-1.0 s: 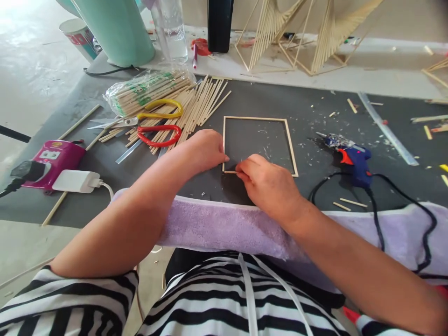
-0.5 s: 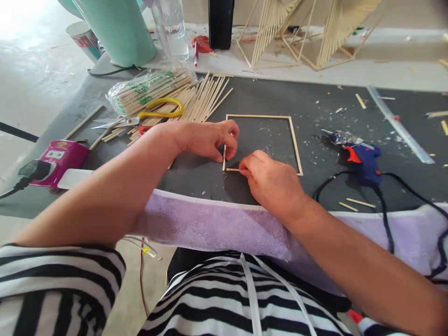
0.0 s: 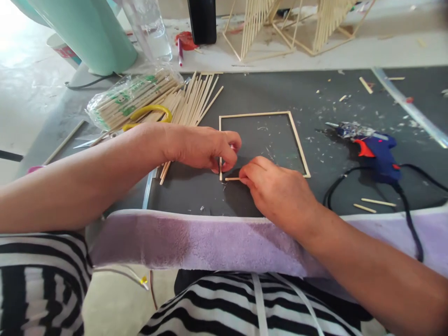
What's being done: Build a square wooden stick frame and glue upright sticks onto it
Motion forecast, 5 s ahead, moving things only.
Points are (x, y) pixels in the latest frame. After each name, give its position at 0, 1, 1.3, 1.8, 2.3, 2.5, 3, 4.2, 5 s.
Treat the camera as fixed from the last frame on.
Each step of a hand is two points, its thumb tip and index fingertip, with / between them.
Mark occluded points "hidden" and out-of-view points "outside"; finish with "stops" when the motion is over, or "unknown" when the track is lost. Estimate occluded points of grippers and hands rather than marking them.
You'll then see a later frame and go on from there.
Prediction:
left hand: (217, 167)/(221, 173) (221, 161)/(218, 163) (227, 165)/(219, 171) (225, 167)/(218, 174) (222, 168)/(219, 177) (223, 168)/(223, 179) (222, 169)/(223, 179) (219, 171)/(227, 182) (221, 169)/(231, 181)
right hand: (250, 178)/(244, 179) (248, 176)/(241, 178) (246, 175)/(240, 178) (245, 176)/(240, 181) (246, 176)/(241, 182) (246, 176)/(240, 182) (245, 176)/(233, 179) stops

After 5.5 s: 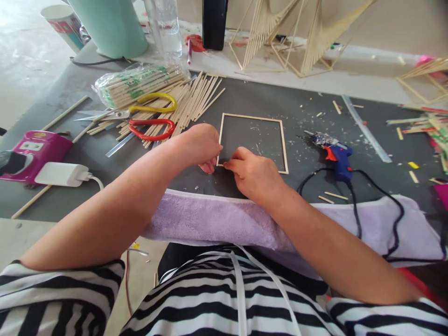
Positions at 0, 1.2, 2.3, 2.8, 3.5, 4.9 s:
right hand: (235, 168)/(223, 169) (238, 167)/(228, 168) (234, 131)/(227, 132) (216, 143)/(218, 148) (219, 132)/(220, 137) (361, 137)/(356, 133)

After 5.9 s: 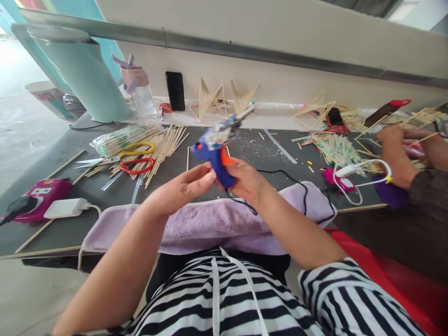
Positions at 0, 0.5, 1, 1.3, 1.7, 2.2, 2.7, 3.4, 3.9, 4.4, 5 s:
blue hot glue gun: (217, 147) (140, 187) (153, 187) (157, 191) (153, 185) (154, 186) (155, 188) (160, 187) stops
left hand: (215, 174)/(222, 166) (158, 196)/(156, 194) (164, 190)/(160, 198) (164, 191)/(164, 207) (160, 183)/(166, 195) (166, 188)/(169, 190) (155, 184)/(172, 194) (165, 183)/(175, 198) (166, 185)/(174, 201) unknown
right hand: (227, 163)/(214, 164) (201, 176)/(197, 176) (195, 180)/(195, 181) stops

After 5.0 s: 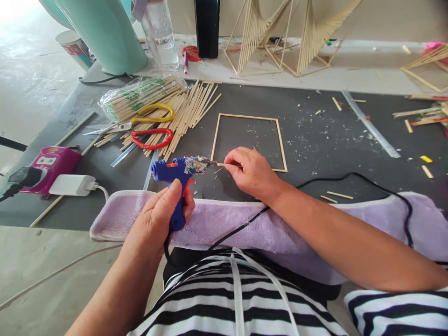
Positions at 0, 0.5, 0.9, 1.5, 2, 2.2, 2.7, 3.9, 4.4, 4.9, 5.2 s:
blue hot glue gun: (176, 175) (178, 174) (177, 174) (184, 180) (189, 195) (169, 170) (160, 147) (174, 142) stops
left hand: (184, 177)/(190, 203) (186, 176)/(193, 201) (182, 179)/(195, 193) (195, 186)/(201, 194) (203, 194)/(204, 204) (173, 172)/(191, 179) (176, 156)/(172, 161) (214, 143)/(218, 139) (215, 151)/(213, 156) (214, 149)/(215, 151) (214, 149)/(216, 152)

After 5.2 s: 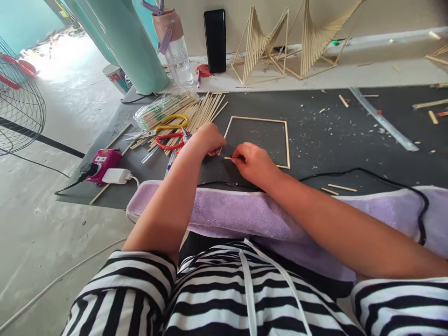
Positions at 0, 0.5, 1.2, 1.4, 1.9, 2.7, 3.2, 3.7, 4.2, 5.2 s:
left hand: (219, 148)/(223, 150) (221, 147)/(225, 154) (226, 147)/(223, 155) (225, 146)/(224, 155) (229, 148)/(226, 154) (228, 148)/(227, 155) (227, 148)/(227, 154) (230, 148)/(228, 154) stops

